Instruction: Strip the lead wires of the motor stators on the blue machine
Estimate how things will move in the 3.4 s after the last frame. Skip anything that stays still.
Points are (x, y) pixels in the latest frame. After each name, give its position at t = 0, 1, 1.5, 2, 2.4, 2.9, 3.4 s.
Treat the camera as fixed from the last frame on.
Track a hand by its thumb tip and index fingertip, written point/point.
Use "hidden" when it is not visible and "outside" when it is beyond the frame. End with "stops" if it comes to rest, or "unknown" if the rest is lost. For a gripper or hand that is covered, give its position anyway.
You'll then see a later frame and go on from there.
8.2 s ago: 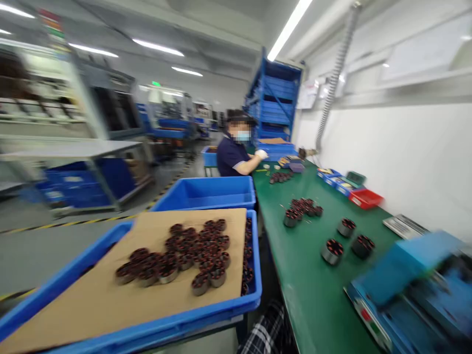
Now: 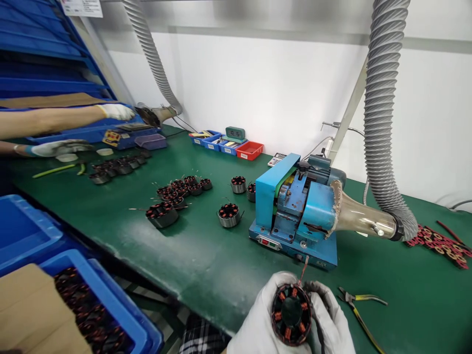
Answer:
motor stator with copper windings: (291, 314) (276, 317) (292, 326) (297, 285) (298, 270) (296, 262) (293, 286)
left hand: (291, 280)/(301, 292) outside/(288, 304) (305, 305)/(297, 297) (311, 287)/(304, 259) (314, 277)/(306, 249) (316, 278)/(307, 246) (307, 303)/(303, 257)
right hand: (313, 288)/(308, 284) (307, 294)/(306, 278) (351, 259)/(346, 254) (311, 240)/(306, 246) (309, 230)/(311, 243) (310, 226)/(310, 236) (312, 242)/(307, 253)

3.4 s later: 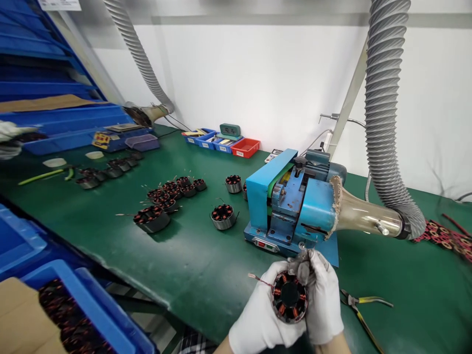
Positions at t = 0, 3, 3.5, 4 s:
motor stator with copper windings: (290, 297) (292, 312) (299, 274) (299, 270)
left hand: (306, 315)/(300, 262) (305, 323)/(298, 283) (312, 296)/(304, 257) (315, 287)/(305, 252)
right hand: (310, 246)/(304, 258) (308, 262)/(305, 262) (311, 234)/(308, 236) (311, 231)/(306, 232)

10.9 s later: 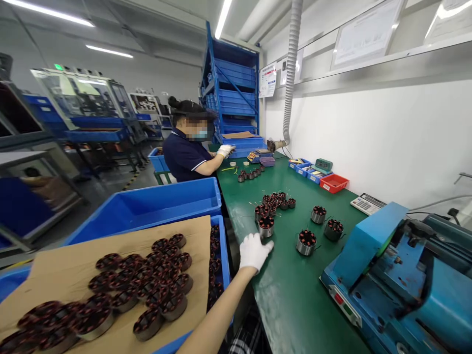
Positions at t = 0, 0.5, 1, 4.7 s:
motor stator with copper windings: (306, 242) (306, 249) outside outside
left hand: (275, 246)/(266, 243) (309, 264)/(315, 256) outside outside

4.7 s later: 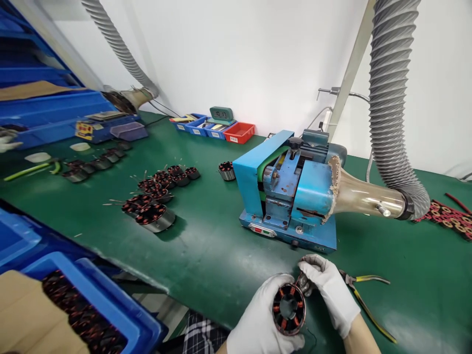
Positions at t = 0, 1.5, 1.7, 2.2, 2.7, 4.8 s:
motor stator with copper windings: (289, 308) (295, 333) (295, 333) (291, 342) (292, 328) (301, 245)
left hand: (293, 342)/(294, 284) (308, 293)/(299, 311) (308, 293)/(303, 313) (306, 303)/(305, 326) (302, 337)/(299, 289) (302, 223)/(303, 230)
right hand: (299, 259)/(300, 263) (318, 289)/(312, 278) (317, 289)/(315, 276) (343, 262)/(339, 262) (300, 288)/(293, 292) (306, 219)/(303, 221)

